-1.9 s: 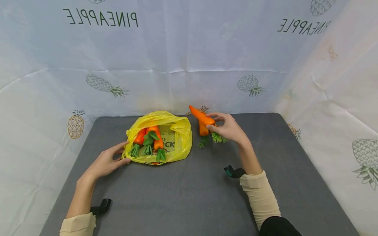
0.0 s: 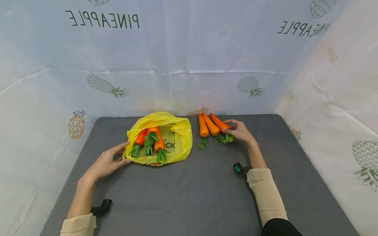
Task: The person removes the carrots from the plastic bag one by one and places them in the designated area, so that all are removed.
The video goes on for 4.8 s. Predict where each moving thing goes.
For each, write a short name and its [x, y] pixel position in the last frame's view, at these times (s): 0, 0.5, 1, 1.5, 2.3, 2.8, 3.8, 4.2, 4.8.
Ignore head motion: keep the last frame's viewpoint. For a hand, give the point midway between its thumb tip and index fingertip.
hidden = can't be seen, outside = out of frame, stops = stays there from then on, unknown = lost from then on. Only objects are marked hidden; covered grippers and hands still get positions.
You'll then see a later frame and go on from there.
right hand: [224, 127] [223, 127] [224, 128] [228, 124] [218, 119] [202, 119] [172, 130] [163, 139] [152, 134]

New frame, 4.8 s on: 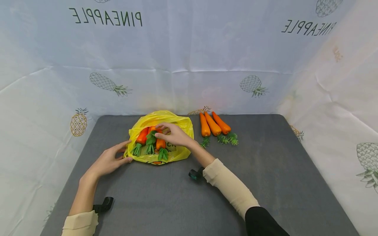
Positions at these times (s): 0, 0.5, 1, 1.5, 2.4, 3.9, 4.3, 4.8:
orange carrot with dark leaves: [155, 129] [155, 129] [156, 130] [158, 132] [157, 138] [198, 117] [217, 111] [230, 112]
right hand: [154, 132] [149, 128] [149, 131] [151, 135] [156, 147] [200, 124] [217, 119] [231, 119]

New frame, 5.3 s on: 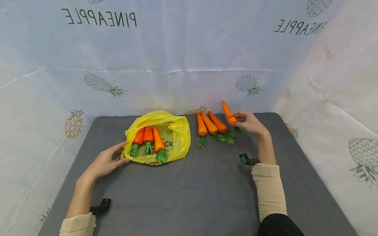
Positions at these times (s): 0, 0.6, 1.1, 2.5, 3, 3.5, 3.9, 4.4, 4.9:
orange carrot with dark leaves: [229, 114] [229, 121] stops
right hand: [231, 121] [231, 127] [229, 127] [225, 118] [215, 119] [208, 119] [200, 121] [188, 127] [180, 129]

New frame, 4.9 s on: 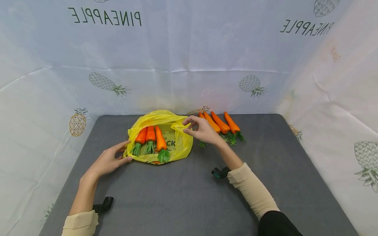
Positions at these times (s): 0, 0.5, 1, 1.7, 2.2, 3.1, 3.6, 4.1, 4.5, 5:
orange carrot with broad leaves: [161, 139] [161, 139] [161, 139] [161, 140] [163, 138] [167, 139] [178, 130] [203, 116] [215, 112] [229, 112]
right hand: [182, 129] [177, 130] [167, 135] [155, 145] [157, 148] [165, 143] [177, 136] [202, 121] [215, 116] [230, 114]

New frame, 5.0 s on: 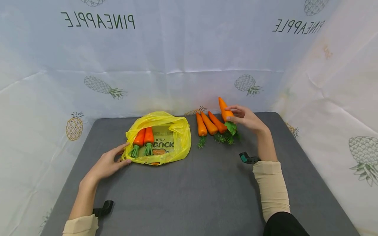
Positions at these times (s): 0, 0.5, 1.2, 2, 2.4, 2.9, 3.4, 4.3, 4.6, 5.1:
orange carrot with broad leaves: [226, 111] [232, 112] [237, 119] [237, 122] stops
right hand: [227, 114] [234, 115] [238, 120] [239, 124] [238, 126] [238, 126] [239, 122] [221, 121] [215, 121] [206, 121]

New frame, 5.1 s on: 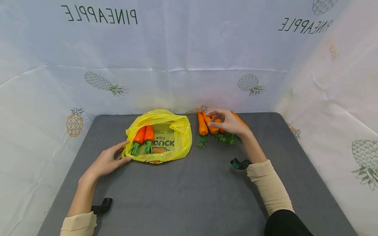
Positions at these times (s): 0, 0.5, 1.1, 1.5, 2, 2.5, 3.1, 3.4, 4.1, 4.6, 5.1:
red-orange carrot with green stalks: [149, 134] [149, 134] [149, 134] [149, 134] [149, 134] [149, 134] [150, 135] [151, 136] [154, 135] [158, 129] [157, 135]
right hand: [207, 120] [192, 121] [173, 125] [162, 130] [152, 135] [143, 139] [143, 141] [145, 141] [148, 138] [152, 130] [153, 139]

